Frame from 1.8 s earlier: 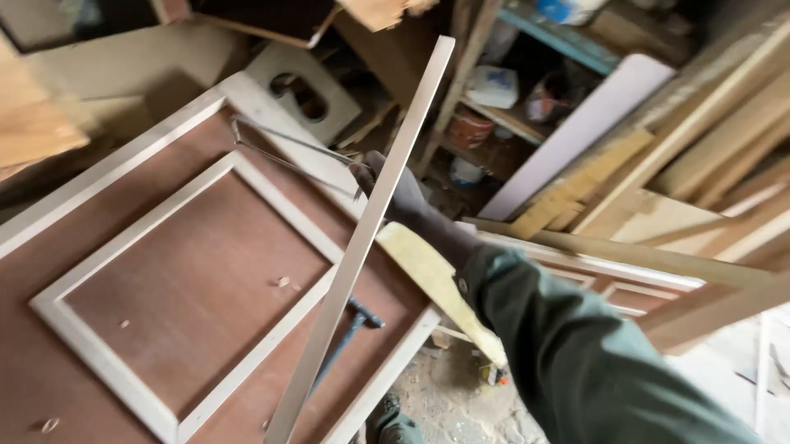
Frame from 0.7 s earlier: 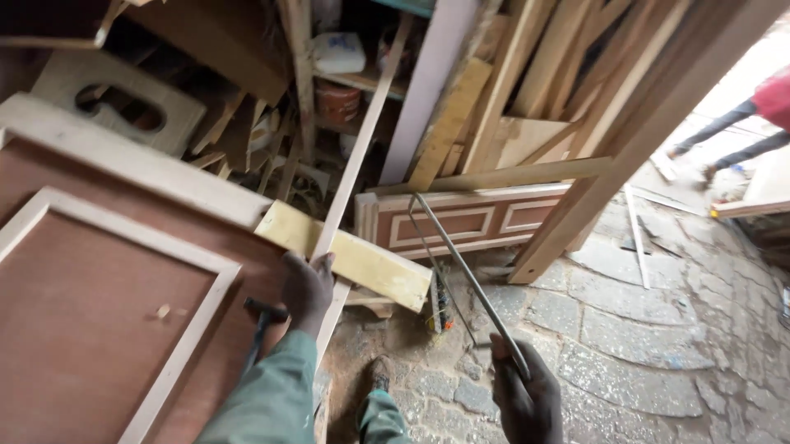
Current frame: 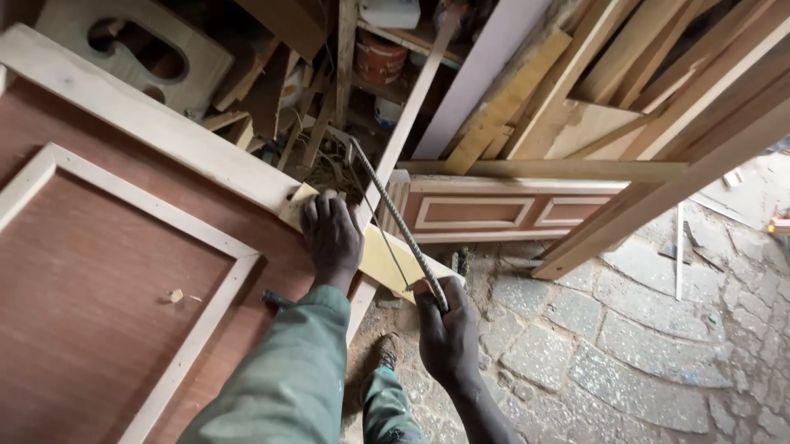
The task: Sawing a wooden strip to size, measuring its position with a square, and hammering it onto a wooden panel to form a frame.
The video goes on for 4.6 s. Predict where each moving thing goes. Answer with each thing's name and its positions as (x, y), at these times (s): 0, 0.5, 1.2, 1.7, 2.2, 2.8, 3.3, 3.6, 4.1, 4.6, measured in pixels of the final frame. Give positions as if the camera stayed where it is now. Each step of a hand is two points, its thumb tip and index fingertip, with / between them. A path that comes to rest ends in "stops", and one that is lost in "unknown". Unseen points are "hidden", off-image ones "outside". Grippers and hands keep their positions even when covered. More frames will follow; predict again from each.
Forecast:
long pale wooden strip: (368, 207) (367, 203) (365, 207) (362, 206) (359, 227) (358, 223) (357, 229) (354, 221) (365, 226) (357, 224)
metal frame hacksaw: (390, 222) (379, 223) (366, 213) (363, 198) (356, 179) (401, 256) (411, 262) (332, 171) (345, 173) (342, 169)
left hand: (349, 206)/(342, 203) (349, 208)/(343, 211) (352, 205)/(343, 213) (350, 203)/(342, 211) (352, 244)/(322, 253) (352, 234)/(337, 259) (349, 235)/(337, 260) (349, 239)/(329, 257) stops
right hand: (422, 285)/(423, 299) (405, 285)/(416, 305) (389, 266)/(396, 273) (394, 253)/(400, 265) (382, 227)/(387, 245) (431, 310)/(434, 331) (381, 242)/(379, 247) (373, 213)/(377, 223) (376, 222)/(386, 231) (378, 224)/(374, 221)

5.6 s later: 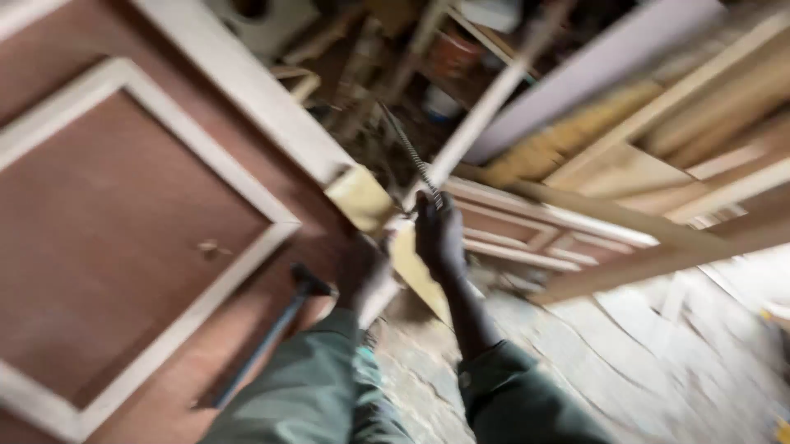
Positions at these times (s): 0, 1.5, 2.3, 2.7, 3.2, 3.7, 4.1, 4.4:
long pale wooden strip: (401, 222) (402, 209) (416, 212) (399, 215) (405, 198) (402, 209) (408, 198) (398, 209)
metal frame hacksaw: (407, 155) (464, 255) (422, 157) (432, 183) (453, 245) (454, 263) (422, 186) (422, 190)
left hand: (386, 229)/(363, 248) (399, 216)/(365, 230) (404, 250)/(386, 217) (392, 222)/(355, 226) (403, 220)/(368, 230) (396, 227)/(363, 229) (396, 216)/(364, 232) (394, 218)/(373, 240)
right hand: (422, 203)/(419, 213) (495, 317)/(484, 343) (438, 191)/(436, 206) (456, 226)/(455, 229) (479, 304)/(472, 322) (480, 327)/(470, 339) (452, 255)/(445, 256) (459, 269)/(449, 275)

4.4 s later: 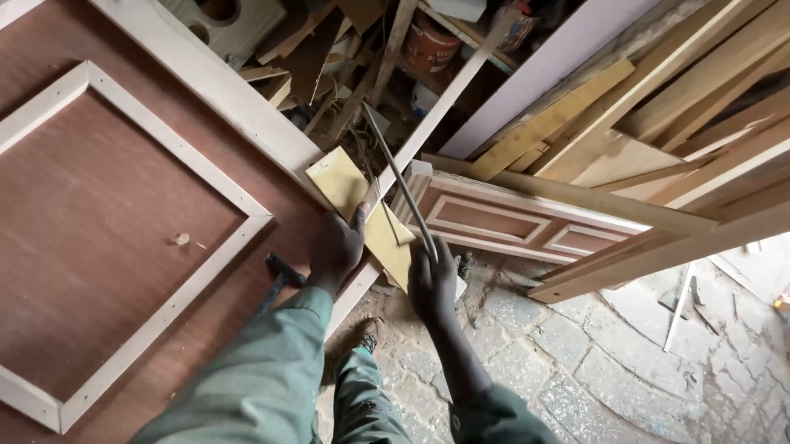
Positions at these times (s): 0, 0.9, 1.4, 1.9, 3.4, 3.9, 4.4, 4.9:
long pale wooden strip: (370, 201) outside outside outside outside outside outside outside
metal frame hacksaw: (396, 183) (230, 220) (241, 239) stops
left hand: (365, 209)/(348, 234) outside outside outside outside outside outside outside
right hand: (423, 253)/(415, 261) (275, 312)/(280, 325) outside outside outside outside outside outside

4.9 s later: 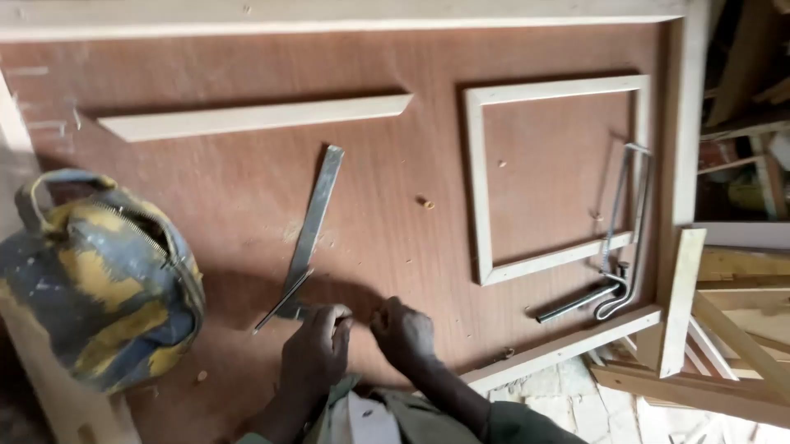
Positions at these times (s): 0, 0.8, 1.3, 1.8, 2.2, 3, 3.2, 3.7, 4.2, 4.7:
long pale wooden strip: (257, 117) (257, 117) (257, 117) (257, 117) (257, 117) (257, 117) (242, 111) (252, 108) (259, 109) (260, 108)
dark metal hammer: (583, 300) (584, 300) (600, 309) (527, 300) (457, 164) (432, 143) (455, 93) (434, 102) (438, 106) (442, 102)
left hand: (342, 327)/(344, 315) (388, 393)/(389, 378) (382, 147)/(381, 155) (377, 105)/(380, 103) (375, 110)/(376, 106) (370, 94)/(371, 105) (363, 115)/(366, 84) (350, 98)/(347, 81) stops
right hand: (376, 319)/(387, 318) (552, 326)/(541, 331) (586, 322)/(588, 330) (497, 318)/(502, 335) (465, 200)/(450, 232) (438, 168)/(439, 198) (431, 127)/(431, 140) (408, 93)/(407, 94) stops

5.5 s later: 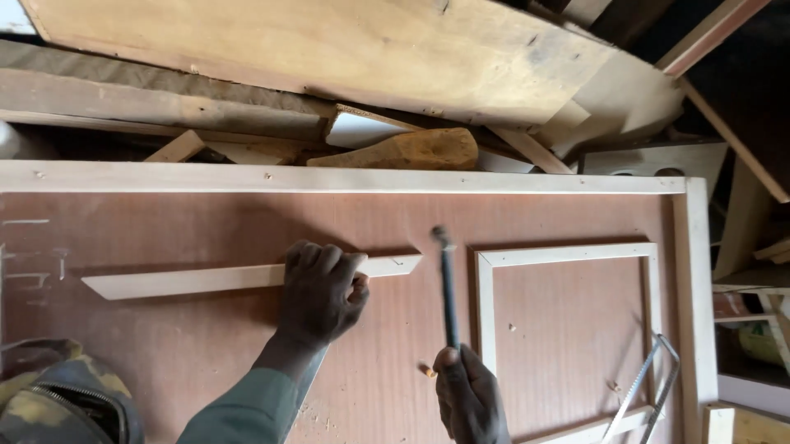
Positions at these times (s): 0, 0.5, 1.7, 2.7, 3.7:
dark metal hammer: (448, 300) (476, 312) outside outside (161, 339)
left hand: (355, 276)/(358, 268) (353, 280)/(356, 277) (371, 323)/(364, 297) outside (106, 284)/(131, 279)
right hand: (453, 348)/(439, 374) (475, 381)/(466, 424) outside outside (178, 407)/(220, 428)

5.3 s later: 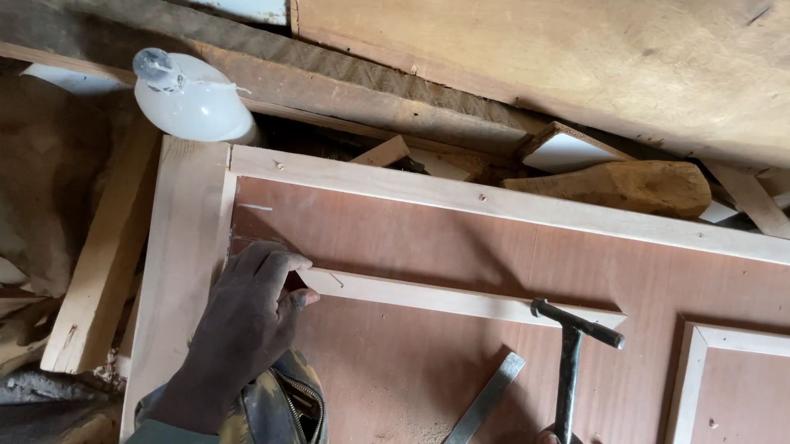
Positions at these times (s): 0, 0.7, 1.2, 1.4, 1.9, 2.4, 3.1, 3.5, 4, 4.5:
long pale wooden strip: (459, 302) (447, 307) stops
dark metal hammer: hidden (534, 391) (367, 362) (402, 374) (377, 366) outside outside outside outside (534, 412)
left hand: (304, 295)/(303, 266) (305, 271)/(287, 276) (286, 267)/(287, 269) (302, 272)/(290, 260) (303, 266)/(287, 258) (293, 263)/(278, 252) outside outside (458, 314)/(477, 319) (464, 309)/(465, 316)

